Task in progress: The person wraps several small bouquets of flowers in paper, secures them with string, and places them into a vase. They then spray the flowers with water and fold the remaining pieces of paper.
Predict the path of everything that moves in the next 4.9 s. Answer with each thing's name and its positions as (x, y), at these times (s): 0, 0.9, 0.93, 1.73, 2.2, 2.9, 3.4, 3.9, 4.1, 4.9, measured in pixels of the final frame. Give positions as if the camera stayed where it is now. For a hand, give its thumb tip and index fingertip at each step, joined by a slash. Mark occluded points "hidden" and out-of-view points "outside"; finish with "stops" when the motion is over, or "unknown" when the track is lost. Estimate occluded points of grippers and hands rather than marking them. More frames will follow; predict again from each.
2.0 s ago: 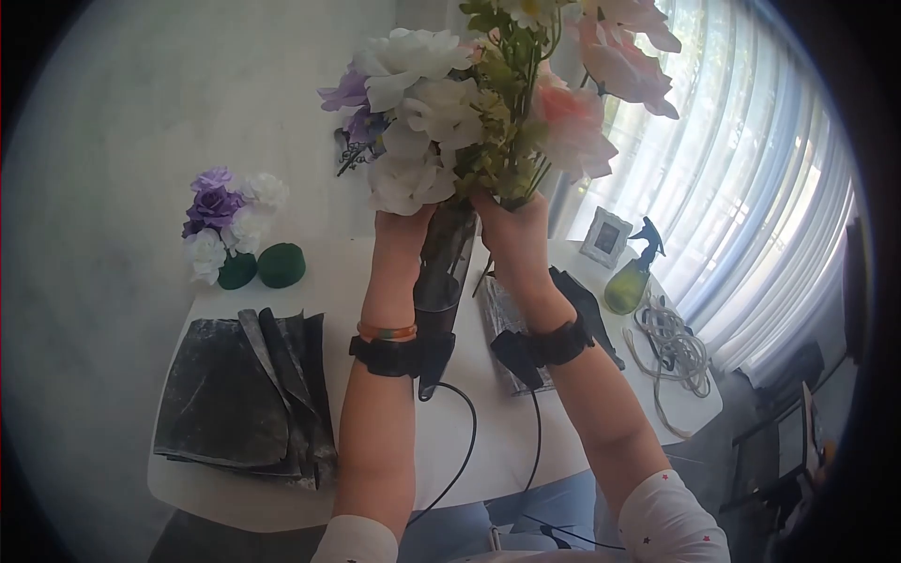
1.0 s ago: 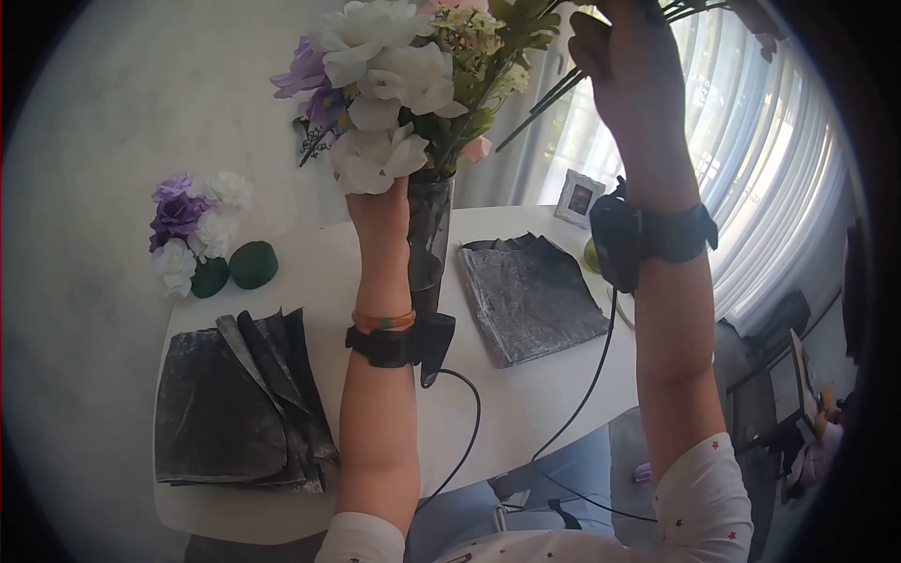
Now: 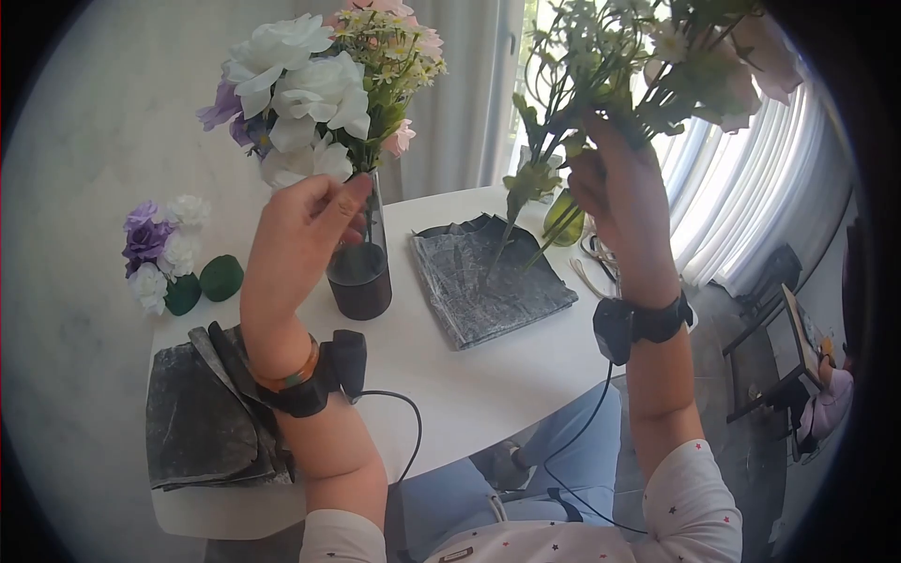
bouquet of pink roses and daisies: (641, 70) (588, 130) (588, 129) (525, 152) (532, 147) (576, 134) (572, 144) (564, 144) (570, 144) (592, 149)
glass vase of flowers: (352, 190) (352, 190) (352, 190) (352, 190) (352, 190) (350, 190) (348, 186) (323, 177) (301, 175) (293, 179)
left hand: (368, 183)/(360, 215) (515, 208)/(509, 210) (519, 211)/(513, 212) (548, 225)/(547, 218) (552, 228)/(544, 214) (342, 174)/(257, 175) (379, 215)/(303, 196) (357, 208)/(285, 191) (331, 198)/(265, 183) (490, 319)/(494, 264)
right hand: (587, 113)/(573, 112) (592, 225)/(579, 216) (589, 230)/(576, 220) (551, 277)/(543, 241) (579, 269)/(553, 273) (581, 219)/(557, 213) (580, 224)/(569, 237) (575, 229)/(556, 222) (578, 228)/(560, 228) (592, 224)/(578, 228)

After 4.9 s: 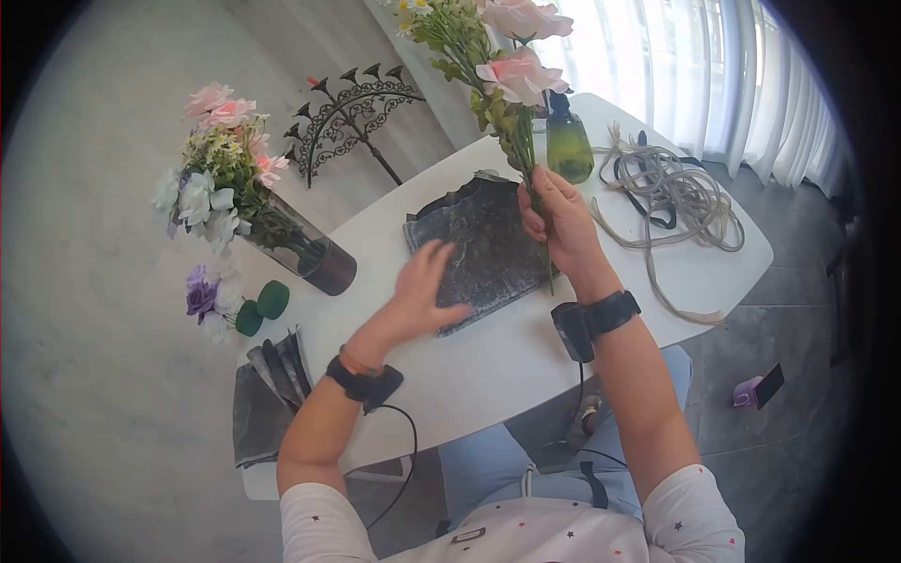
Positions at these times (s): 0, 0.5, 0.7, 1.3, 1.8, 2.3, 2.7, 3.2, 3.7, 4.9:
bouquet of pink roses and daisies: (500, 70) (498, 69) (500, 66) (466, 122) (466, 205) (465, 206) (456, 204) stops
gray and black wrapping paper: (477, 249) (477, 242) (479, 257) (495, 316) (502, 319) (502, 319) (502, 319) (505, 317) (510, 314) (512, 312)
left hand: (459, 305)/(449, 245) (463, 310)/(489, 279) (456, 326)/(487, 306) (492, 343)/(501, 304) (534, 292)/(536, 252) (511, 290)/(510, 255) (508, 282)/(509, 248) (507, 271)/(507, 226) stops
right hand: (541, 168)/(523, 179) (539, 172)/(524, 185) (540, 172)/(521, 177) (559, 196)/(543, 208) (541, 240)/(532, 248) (544, 246)/(542, 243) (526, 247)/(528, 242) (536, 256)/(532, 248) (534, 220)/(556, 220) (522, 240)/(526, 220)

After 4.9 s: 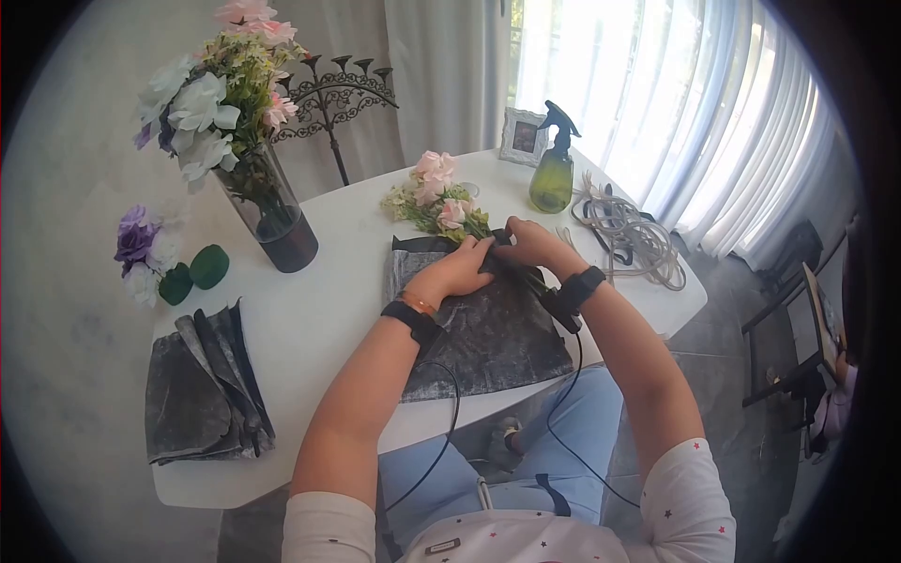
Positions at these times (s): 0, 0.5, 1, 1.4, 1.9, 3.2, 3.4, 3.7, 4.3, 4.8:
bouquet of pink roses and daisies: (445, 205) (444, 205) (443, 205) (447, 203) (439, 197) (438, 199) (435, 200) (420, 201) (407, 206) (404, 206)
left hand: (489, 279)/(490, 238) (489, 278)/(490, 238) (489, 277)/(489, 235) (486, 276)/(486, 228) (474, 266)/(475, 226) (482, 268)/(479, 233) (481, 268)/(478, 233) (474, 249)/(473, 219) (465, 232)/(471, 229) (468, 243)/(472, 233)
right hand: (504, 250)/(508, 234) (510, 254)/(506, 251) (500, 257)/(506, 245) (501, 262)/(508, 248) (491, 251)/(492, 243) (501, 261)/(505, 244) (502, 259)/(504, 242) (497, 254)/(496, 240) (498, 252)/(506, 246) (499, 256)/(505, 243)

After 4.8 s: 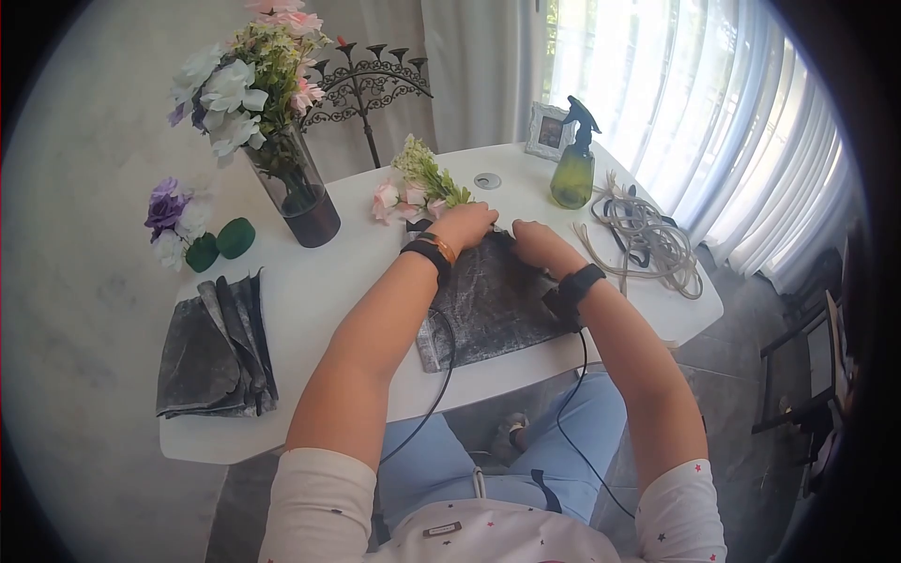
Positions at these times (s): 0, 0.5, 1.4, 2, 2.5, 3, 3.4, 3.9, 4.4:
bouquet of pink roses and daisies: (424, 191) (414, 195) (399, 207) (398, 209) (395, 206) (425, 79) outside (356, 27) (420, 21)
gray and black wrapping paper: (493, 293) (496, 294) (489, 302) (479, 301) (471, 298) (456, 227) (434, 168) (469, 156) (468, 158)
left hand: (484, 231)/(489, 222) (488, 230)/(491, 230) (479, 254)/(485, 236) (479, 248)/(481, 244) (468, 244)/(464, 222) (431, 166)/(427, 168) (314, 95)/(356, 87) (406, 133)/(423, 142) (412, 125)/(406, 123)
right hand: (514, 246)/(520, 234) (526, 262)/(535, 255) (523, 269)/(522, 255) (498, 257)/(500, 249) (486, 244)/(489, 238) (506, 185)/(513, 179) (482, 140)/(474, 123) (451, 125)/(410, 142) (520, 111)/(502, 120)

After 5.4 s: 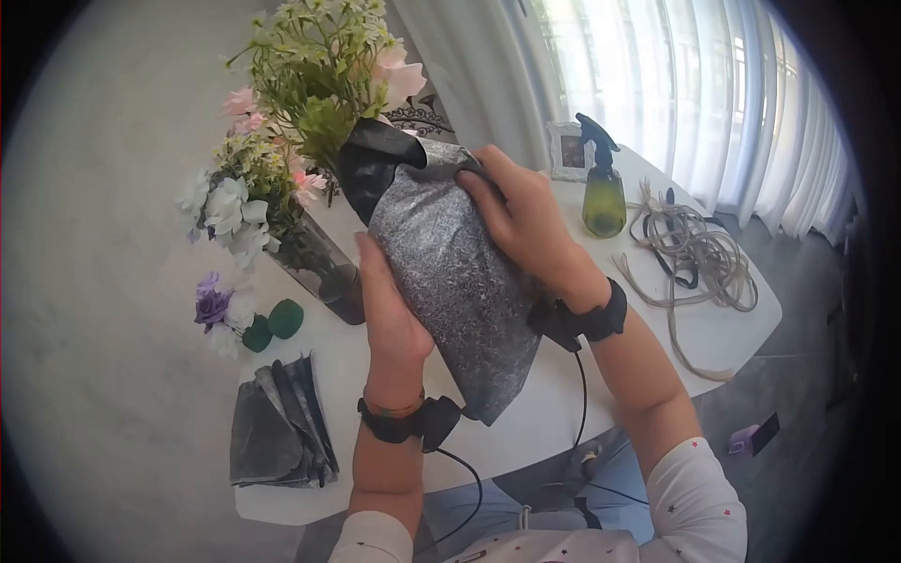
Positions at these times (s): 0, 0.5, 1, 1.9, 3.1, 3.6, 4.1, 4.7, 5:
bouquet of pink roses and daisies: (338, 91) (365, 92) (366, 112) (422, 142) (595, 70) (438, 32) (586, 48) (586, 25) (583, 27)
gray and black wrapping paper: (450, 267) (452, 271) (456, 268) (458, 314) (509, 236) (456, 223) (515, 203) (511, 186) (531, 200)
left hand: (364, 234)/(408, 191) (370, 227)/(395, 199) (380, 227)/(401, 201) (376, 252)/(419, 231) (488, 250)/(482, 249) (406, 240)/(440, 216) (449, 252)/(478, 246) (482, 272)/(469, 251) (473, 294)/(513, 293)
right hand: (468, 179)/(484, 172) (457, 189)/(477, 184) (445, 208)/(466, 199) (415, 277)/(429, 229) (477, 163)/(498, 156) (453, 209)/(474, 186) (449, 252)/(461, 218) (447, 226)/(465, 204) (458, 245)/(475, 211)

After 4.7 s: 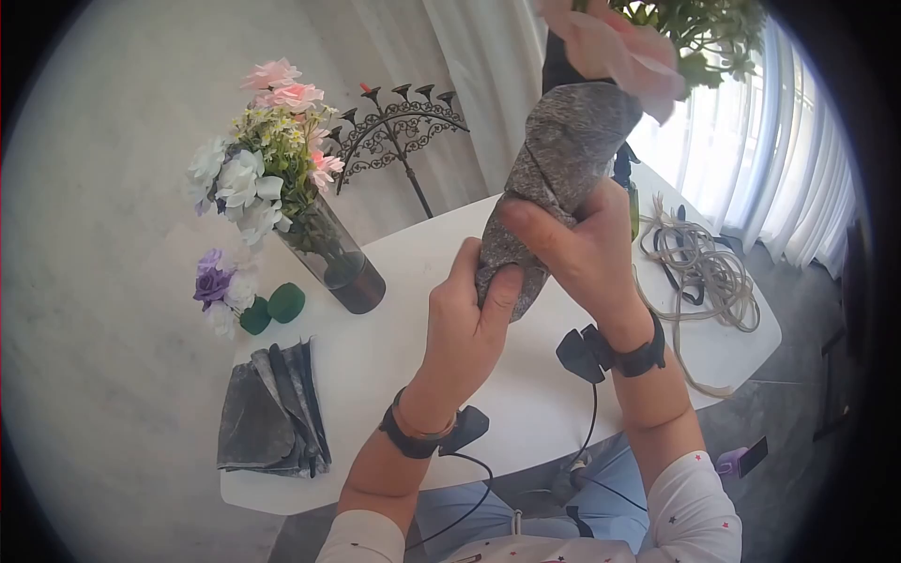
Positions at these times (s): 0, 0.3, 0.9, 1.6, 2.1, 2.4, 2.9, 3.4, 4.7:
bouquet of pink roses and daisies: (641, 39) (643, 41) (662, 66) (518, 46) (562, 42) (605, 36) (690, 101) outside (510, 68)
gray and black wrapping paper: (552, 183) (577, 198) (578, 200) (496, 219) (509, 231) (536, 225) (564, 261) (437, 218) (461, 223)
beige string: (698, 266) (698, 266) (698, 266) (698, 266) (698, 266) (698, 266) (698, 266) (698, 266) (678, 272)
left hand: (515, 266)/(498, 245) (509, 286)/(539, 290) (541, 296)/(528, 250) (472, 262)/(488, 233) (469, 268)/(514, 305) (476, 260)/(529, 264) (526, 359)/(538, 303) (448, 276)/(466, 253) (468, 286)/(469, 279)
right hand: (492, 214)/(506, 196) (515, 231)/(524, 202) (504, 231)/(524, 217) (483, 272)/(480, 186) (498, 288)/(498, 217) (513, 278)/(519, 221) (536, 356)/(527, 249) (504, 289)/(502, 245) (672, 206)/(667, 208)

